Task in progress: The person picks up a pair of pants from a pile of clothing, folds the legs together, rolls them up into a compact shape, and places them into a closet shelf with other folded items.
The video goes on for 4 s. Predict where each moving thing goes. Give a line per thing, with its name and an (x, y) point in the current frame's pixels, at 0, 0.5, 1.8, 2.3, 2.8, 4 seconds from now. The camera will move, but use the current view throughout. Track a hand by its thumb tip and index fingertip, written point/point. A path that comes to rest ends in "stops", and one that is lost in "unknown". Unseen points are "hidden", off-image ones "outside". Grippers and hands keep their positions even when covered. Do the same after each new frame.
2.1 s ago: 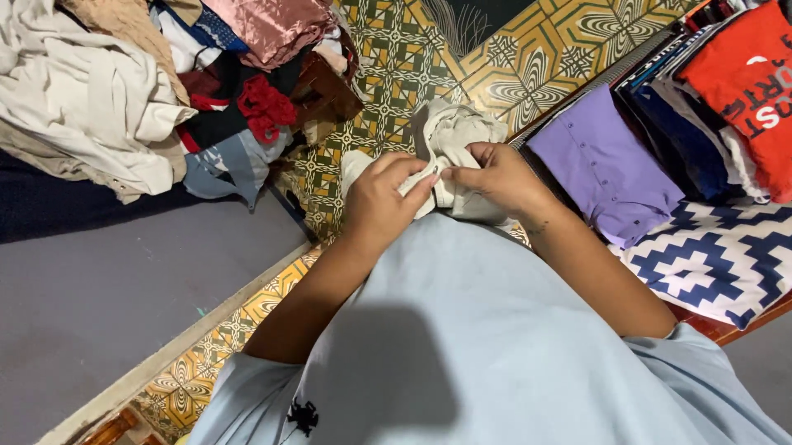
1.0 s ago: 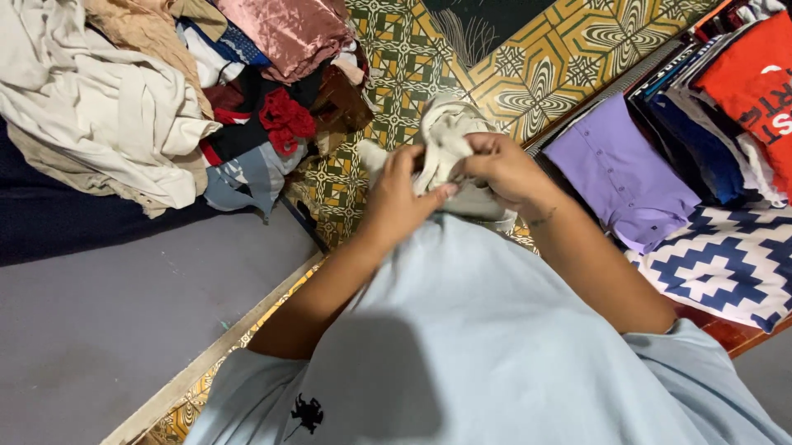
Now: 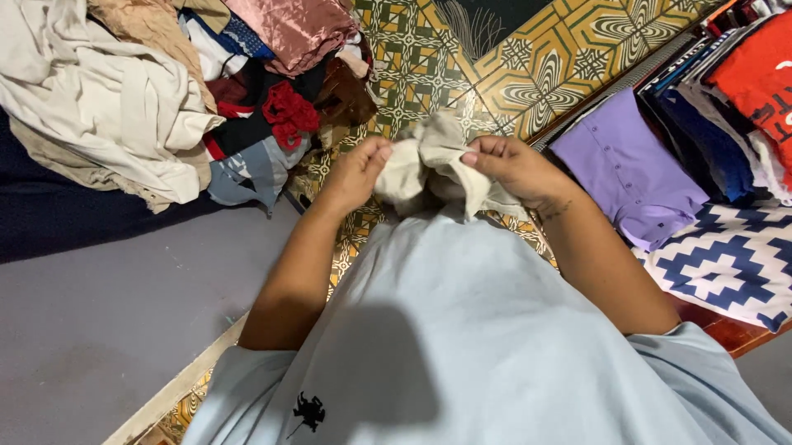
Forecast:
beige button-up shirt: (436, 167) (442, 166) (447, 171) (442, 161) (443, 161) (428, 207)
left hand: (392, 154)/(394, 151) (407, 180)/(402, 172) (435, 177)/(433, 161) (439, 183)/(440, 157) (440, 186)/(442, 156) (426, 180)/(423, 173)
right hand: (466, 157)/(461, 167) (459, 176)/(460, 172) (449, 158)/(442, 171) (455, 152)/(441, 163) (456, 156)/(449, 164) (483, 256)/(476, 248)

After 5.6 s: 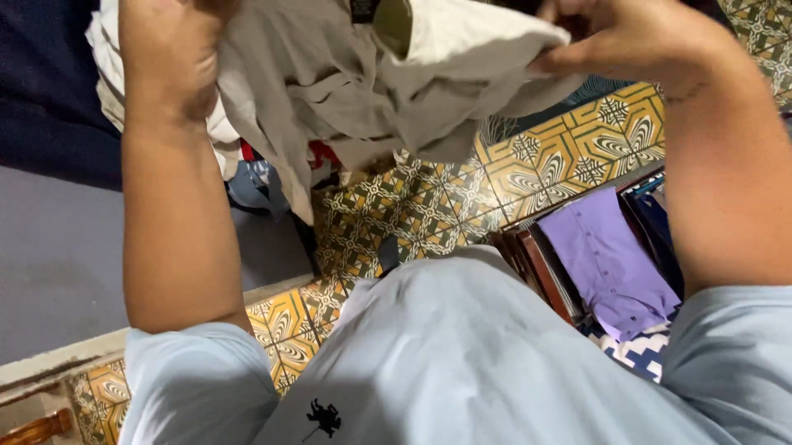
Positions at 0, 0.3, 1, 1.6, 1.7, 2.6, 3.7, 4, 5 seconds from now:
beige button-up shirt: (377, 80) (387, 98) (370, 137) (445, 213) (440, 213) (382, 149) (390, 243) (332, 227) (375, 131)
right hand: (544, 70)/(533, 49) (496, 80)/(508, 50) (529, 162)/(539, 150) (491, 216)/(466, 187) (478, 229)/(450, 214) (566, 156)/(551, 148) (537, 187)/(519, 192) (486, 223)/(461, 219) (595, 21)/(586, 31)

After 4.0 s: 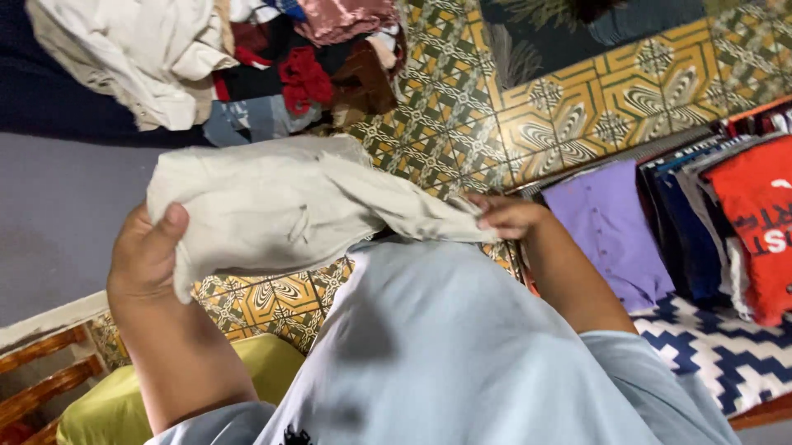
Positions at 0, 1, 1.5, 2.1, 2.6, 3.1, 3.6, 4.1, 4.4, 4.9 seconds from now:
beige button-up shirt: (303, 208) (354, 97) (352, 180) (327, 141) (333, 149) (317, 153) (326, 135) (325, 147) (330, 141) (362, 174)
left hand: (179, 213)/(201, 184) (130, 149)/(105, 136) (251, 285)/(247, 258) (318, 214)/(306, 182) (279, 52)/(277, 74) (119, 100)/(135, 88) (364, 218)/(359, 182) (339, 242)/(338, 212) (333, 240)/(335, 216) (306, 86)/(301, 96)
right hand: (481, 206)/(456, 193) outside (543, 130)/(534, 124) (367, 208)/(352, 171) (362, 231)/(341, 198) (369, 227)/(341, 188) (364, 224)/(347, 206) (449, 192)/(431, 193) (395, 176)/(385, 161) (383, 106)/(377, 68)

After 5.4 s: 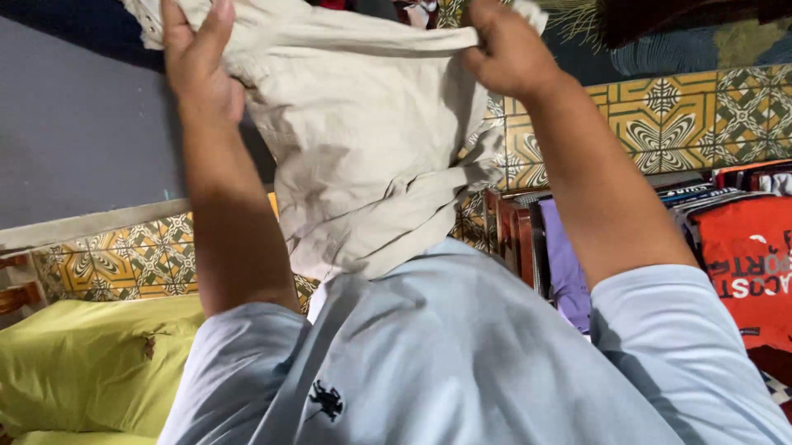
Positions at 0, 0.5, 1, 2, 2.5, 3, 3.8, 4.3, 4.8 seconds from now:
beige button-up shirt: (369, 136) (380, 141) (351, 119) (380, 132) (377, 147) (294, 114) (425, 117) (436, 108) (375, 84)
left hand: (226, 20)/outside (291, 157)/(302, 141) (294, 146)/(312, 109) (337, 122)/(339, 108) (333, 134)/(318, 108) (141, 104)/(129, 81) (408, 83)/outside (393, 112)/(351, 46) (335, 147)/(288, 118)
right hand: (469, 63)/(475, 44) (521, 118)/(521, 101) (450, 164)/(435, 146) (498, 145)/(493, 154) (412, 181)/(427, 114) (410, 149)/(417, 94) (320, 171)/(305, 116) (487, 154)/(453, 147) (437, 35)/(414, 38)

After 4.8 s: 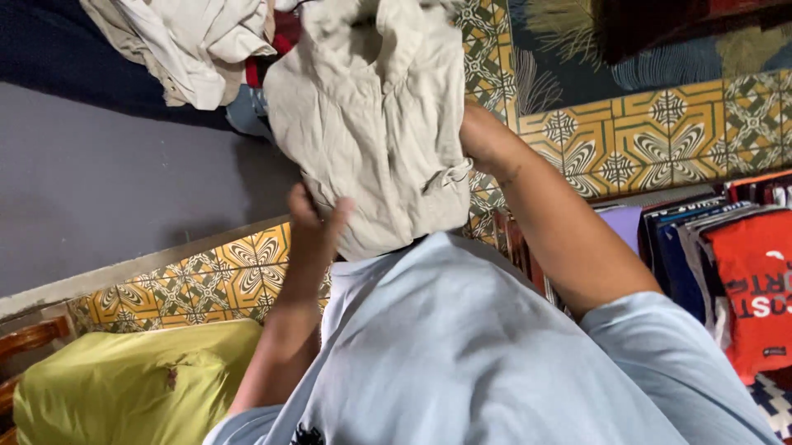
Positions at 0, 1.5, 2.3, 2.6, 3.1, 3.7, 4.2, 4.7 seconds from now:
beige button-up shirt: (377, 130) (344, 138) (358, 137) (358, 138) (382, 133) (514, 134) outside outside
left hand: (342, 190)/(298, 164) (230, 152)/(234, 137) (292, 208)/(304, 198) (344, 143)/(342, 112) (324, 133)/(309, 118) (457, 130)/(472, 114) outside outside
right hand: (433, 85)/(413, 85) (433, 117)/(437, 86) (456, 167)/(438, 153) (352, 137)/(336, 95) (406, 77)/(443, 33) (597, 115)/(597, 90) outside outside

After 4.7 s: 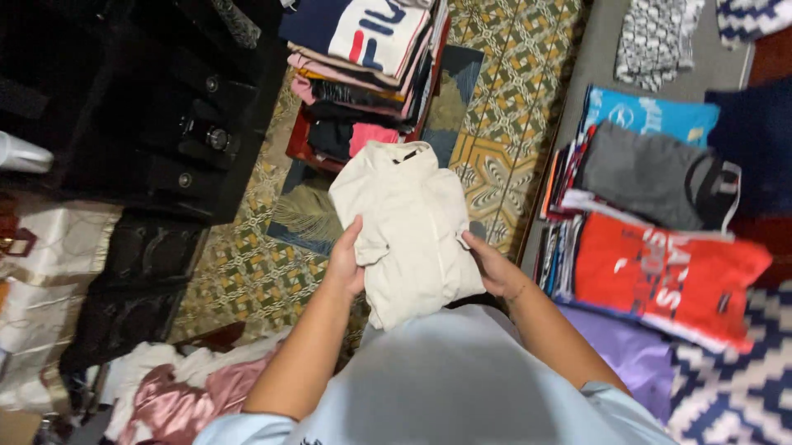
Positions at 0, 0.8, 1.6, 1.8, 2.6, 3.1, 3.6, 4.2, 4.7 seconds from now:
beige button-up shirt: (406, 235) outside (344, 8) (340, 23) (342, 38) (342, 58) (352, 47) (354, 60) (351, 64)
left hand: (359, 216)/(387, 214) outside (353, 12)/(314, 15) outside outside (363, 37)/(346, 87) (355, 57)/(350, 76) (330, 116)/(337, 132) (340, 89)/(353, 97)
right hand: (462, 233)/(439, 236) outside outside outside outside outside outside outside outside

